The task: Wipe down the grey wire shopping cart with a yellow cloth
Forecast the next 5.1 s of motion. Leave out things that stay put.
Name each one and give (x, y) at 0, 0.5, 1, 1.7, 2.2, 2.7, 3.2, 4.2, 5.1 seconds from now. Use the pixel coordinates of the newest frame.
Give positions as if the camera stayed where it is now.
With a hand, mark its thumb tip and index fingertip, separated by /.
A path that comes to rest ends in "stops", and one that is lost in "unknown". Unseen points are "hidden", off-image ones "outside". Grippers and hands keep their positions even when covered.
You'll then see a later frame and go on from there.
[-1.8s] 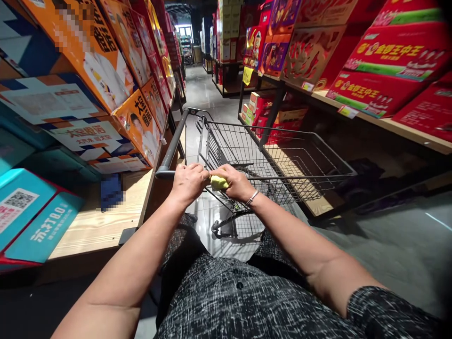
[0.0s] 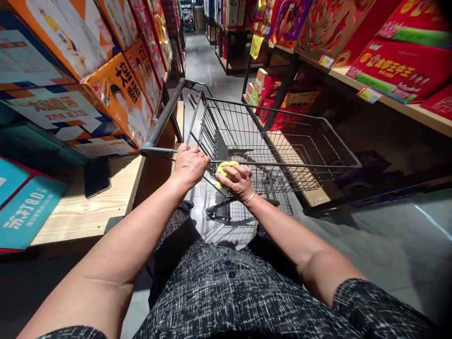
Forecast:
grey wire shopping cart: (247, 151) (254, 148) (259, 146) (259, 147) (256, 144) (247, 143) (238, 139) (231, 134) (227, 132)
yellow cloth: (225, 171) (233, 195) (238, 188) (246, 178) (249, 175) (254, 172) (245, 180) (250, 169) (274, 151)
left hand: (210, 162)/(202, 168) (213, 161)/(208, 167) (220, 164)/(210, 164) (240, 165)/(242, 157) (238, 154)/(240, 154) (223, 158)/(230, 144) (212, 156)/(215, 142) (236, 150)/(238, 141) (238, 151)/(239, 142)
right hand: (224, 180)/(217, 176) (237, 198)/(231, 197) unknown

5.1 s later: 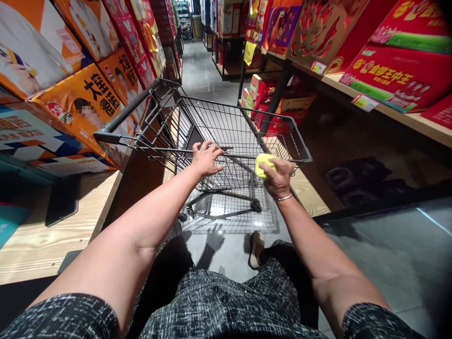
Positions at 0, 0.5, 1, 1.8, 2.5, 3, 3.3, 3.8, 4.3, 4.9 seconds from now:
grey wire shopping cart: (212, 146) (217, 148) (218, 141) (223, 136) (219, 131) (216, 132) (214, 132) (211, 135) (212, 140) (213, 140)
yellow cloth: (263, 165) (247, 160) (310, 163) (250, 180) (274, 175) (242, 200) (228, 169) (246, 199) (282, 178) (268, 181)
left hand: (224, 166)/(225, 156) (233, 173)/(233, 161) (230, 164)/(229, 154) (249, 161)/(256, 156) (244, 163)/(247, 159) (241, 160)/(243, 160) (240, 154)/(240, 160) (234, 161)/(236, 163) (233, 165)/(229, 168) (253, 203)/(254, 189)
right hand: (266, 174)/(259, 165) (250, 169)/(241, 161) (312, 170)/(307, 156) (249, 186)/(243, 184) (268, 182)/(263, 178) (239, 203)/(240, 206) (223, 182)/(218, 180) (246, 207)/(237, 204) (286, 187)/(276, 176) (260, 185)/(260, 184)

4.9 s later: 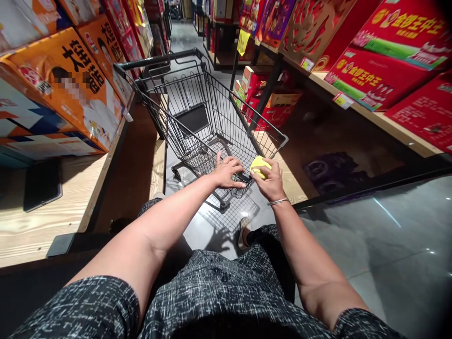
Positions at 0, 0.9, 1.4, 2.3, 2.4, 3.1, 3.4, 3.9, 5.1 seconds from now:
grey wire shopping cart: (208, 126) (207, 126) (212, 124) (220, 125) (220, 125) (219, 124) (219, 126) (218, 127) (222, 126)
yellow cloth: (259, 167) (264, 156) (234, 174) (216, 172) (212, 175) (218, 163) (217, 164) (228, 163) (227, 181)
left hand: (246, 187)/(246, 175) (239, 185)/(239, 172) (229, 160)/(228, 168) (206, 158)/(209, 158) (206, 158)/(209, 158) (206, 157)/(208, 158) (203, 158)/(205, 162) (214, 162)/(219, 158) (209, 168)/(212, 165)
right hand: (252, 171)/(252, 170) (263, 160)/(261, 150) (230, 179)/(228, 172) (216, 179)/(209, 172) (216, 184)/(206, 178) (219, 173)/(208, 164) (217, 174)/(212, 164) (231, 173)/(224, 163) (230, 186)/(222, 183)

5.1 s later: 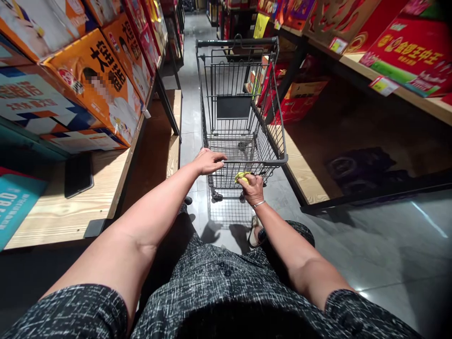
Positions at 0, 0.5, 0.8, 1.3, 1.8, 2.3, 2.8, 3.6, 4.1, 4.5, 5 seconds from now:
yellow cloth: (242, 177) (237, 180) (252, 160) (256, 171) (248, 181) (235, 182) (249, 171) (231, 191) (232, 185) (232, 179) (224, 168)
left hand: (224, 163)/(227, 159) (225, 164)/(225, 159) (239, 176)/(241, 160) (233, 175)/(237, 163) (221, 170)/(224, 162) (218, 159)/(218, 159) (215, 157)/(211, 162) (233, 173)/(232, 172) (231, 172)/(222, 174) (223, 166)/(215, 175) (218, 170)/(213, 176)
right hand: (244, 182)/(237, 179) (241, 185)/(232, 182) (257, 169)/(248, 161) (257, 179)/(250, 173) (251, 189)/(244, 185) (238, 191)/(229, 187) (253, 177)/(246, 167) (233, 200)/(226, 195) unknown

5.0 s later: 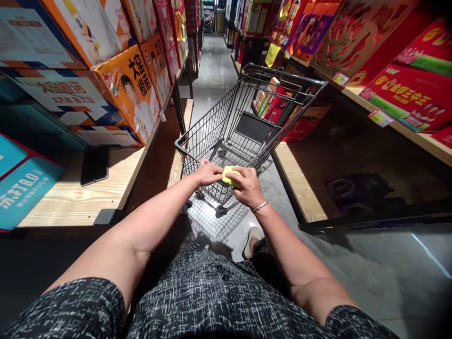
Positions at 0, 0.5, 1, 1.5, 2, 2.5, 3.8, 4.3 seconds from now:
grey wire shopping cart: (242, 135) (241, 136) (243, 141) (255, 144) (258, 141) (257, 148) (261, 147) (262, 147)
yellow cloth: (230, 175) (259, 148) (247, 157) (218, 169) (202, 190) (210, 189) (208, 168) (269, 161)
left hand: (224, 177)/(219, 182) (232, 175)/(218, 181) (219, 176)/(205, 177) (207, 164)/(206, 175) (206, 161)/(204, 175) (206, 160)/(205, 174) (203, 158)/(202, 171) (203, 162)/(199, 171)
right hand: (236, 186)/(225, 175) (264, 152)/(258, 147) (249, 160)/(246, 157) (221, 180)/(214, 169) (206, 202)/(197, 199) (216, 191)/(210, 190) (212, 175)/(207, 166) (266, 166)/(270, 159)

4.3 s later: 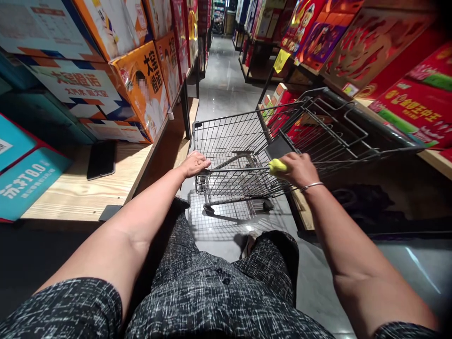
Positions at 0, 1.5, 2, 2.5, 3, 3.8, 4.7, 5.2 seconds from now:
grey wire shopping cart: (272, 153) (267, 153) (267, 150) (267, 152) (263, 153) (262, 152) (262, 149) (266, 150)
yellow cloth: (278, 167) (243, 171) (228, 197) (262, 169) (256, 167) (237, 168) (286, 168) (245, 196)
left hand: (211, 163)/(205, 171) (208, 169)/(215, 163) (226, 175)/(229, 163) (219, 176)/(228, 162) (212, 171)/(221, 162) (222, 170)/(231, 159) stops
right hand: (274, 172)/(278, 165) (244, 176)/(239, 169) (230, 200)/(226, 196) (261, 173)/(259, 164) (261, 170)/(258, 161) (240, 178)/(234, 171) (278, 175)/(275, 173) (248, 199)/(244, 200)

